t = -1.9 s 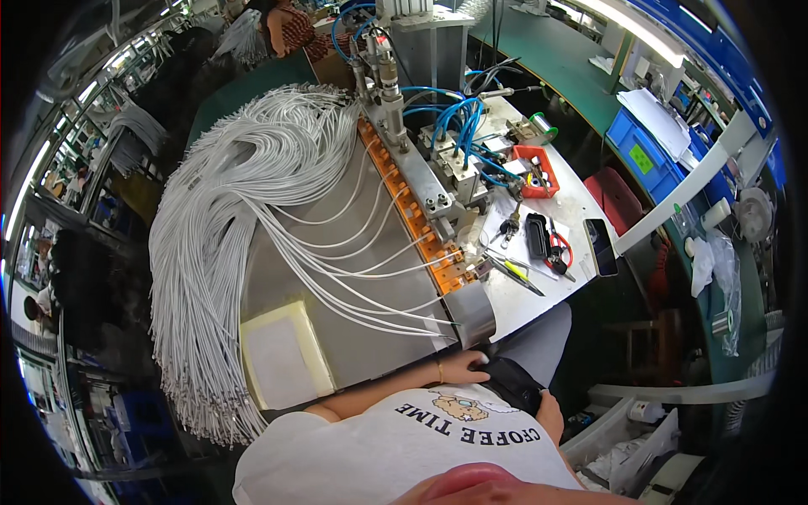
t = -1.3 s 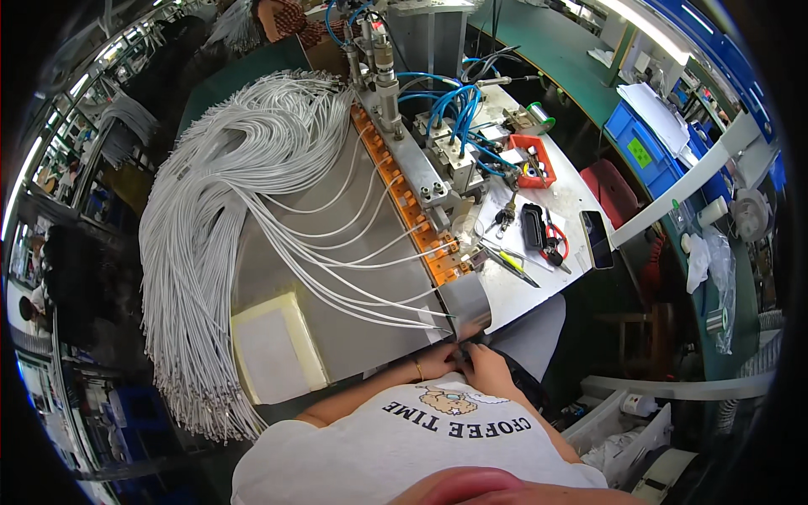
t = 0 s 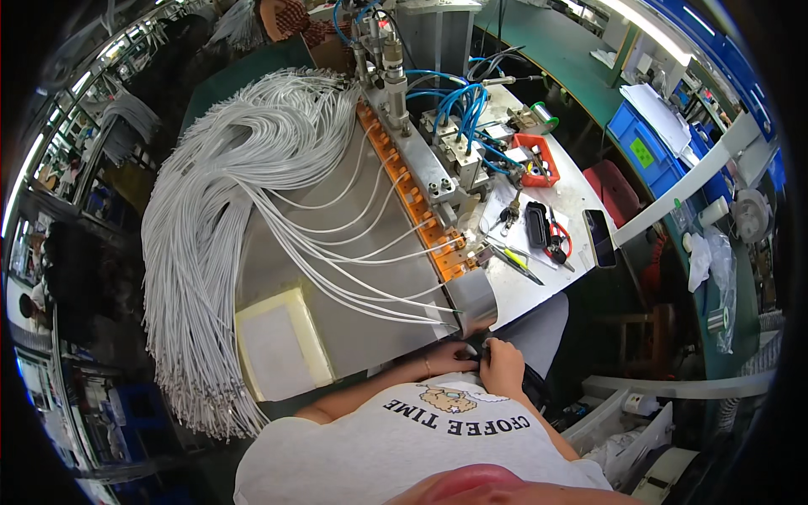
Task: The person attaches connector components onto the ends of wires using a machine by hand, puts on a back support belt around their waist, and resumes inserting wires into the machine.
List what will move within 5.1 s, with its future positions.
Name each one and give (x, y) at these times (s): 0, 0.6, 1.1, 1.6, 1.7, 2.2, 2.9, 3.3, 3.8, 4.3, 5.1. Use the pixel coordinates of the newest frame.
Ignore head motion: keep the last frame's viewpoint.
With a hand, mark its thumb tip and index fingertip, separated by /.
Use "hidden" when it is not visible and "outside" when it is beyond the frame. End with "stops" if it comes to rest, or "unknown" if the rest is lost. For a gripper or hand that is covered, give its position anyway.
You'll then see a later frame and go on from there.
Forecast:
small bunch of white wires: (338, 292) (338, 292) (338, 292) (338, 292) (338, 292) (338, 292) (338, 292) (343, 288) (336, 294) (326, 319) (321, 259)
left hand: (474, 365)/(470, 361) (476, 358)/(467, 358) (475, 359)/(465, 361) (481, 362)/(473, 361) (487, 364)/(481, 362) (521, 400)/(526, 389) (422, 348)/(408, 293) (431, 354)/(411, 290) (402, 363)/(399, 311) (377, 364)/(373, 346) (407, 233)/(417, 243)
right hand: (486, 355)/(487, 347) (556, 398)/(560, 389) (566, 415)/(570, 412) (536, 451)/(538, 446) (562, 407)/(574, 392) (526, 419)/(537, 405) (547, 281)/(552, 281) (538, 262)/(540, 262) (528, 263)/(532, 260) (532, 273)/(537, 269) (511, 271)/(516, 268)

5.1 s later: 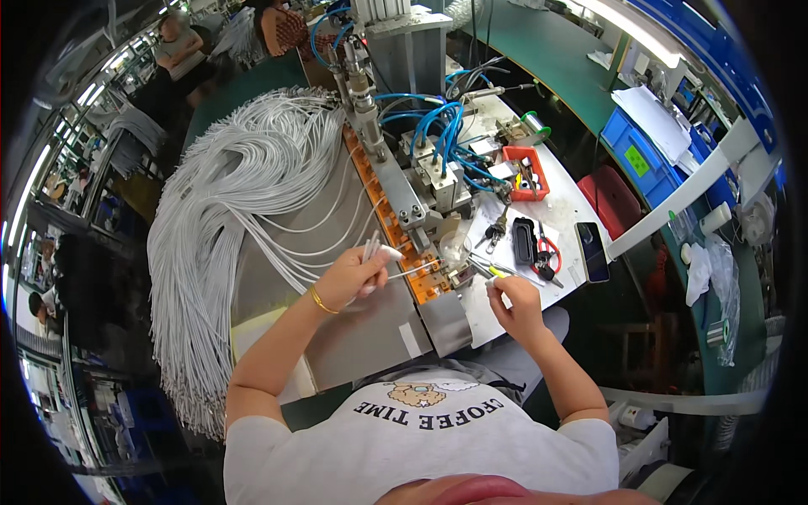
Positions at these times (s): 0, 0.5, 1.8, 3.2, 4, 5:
left hand: (384, 255)/(395, 264) (398, 260)/(397, 265) (417, 268)/(409, 278) (408, 274)/(403, 267) (408, 275)/(402, 273) (413, 269)/(405, 266)
right hand: (490, 290)/(493, 287) (429, 279)/(432, 275) (422, 271)/(427, 268) (444, 253)/(450, 261) (445, 255)/(452, 261) (446, 252)/(453, 268)

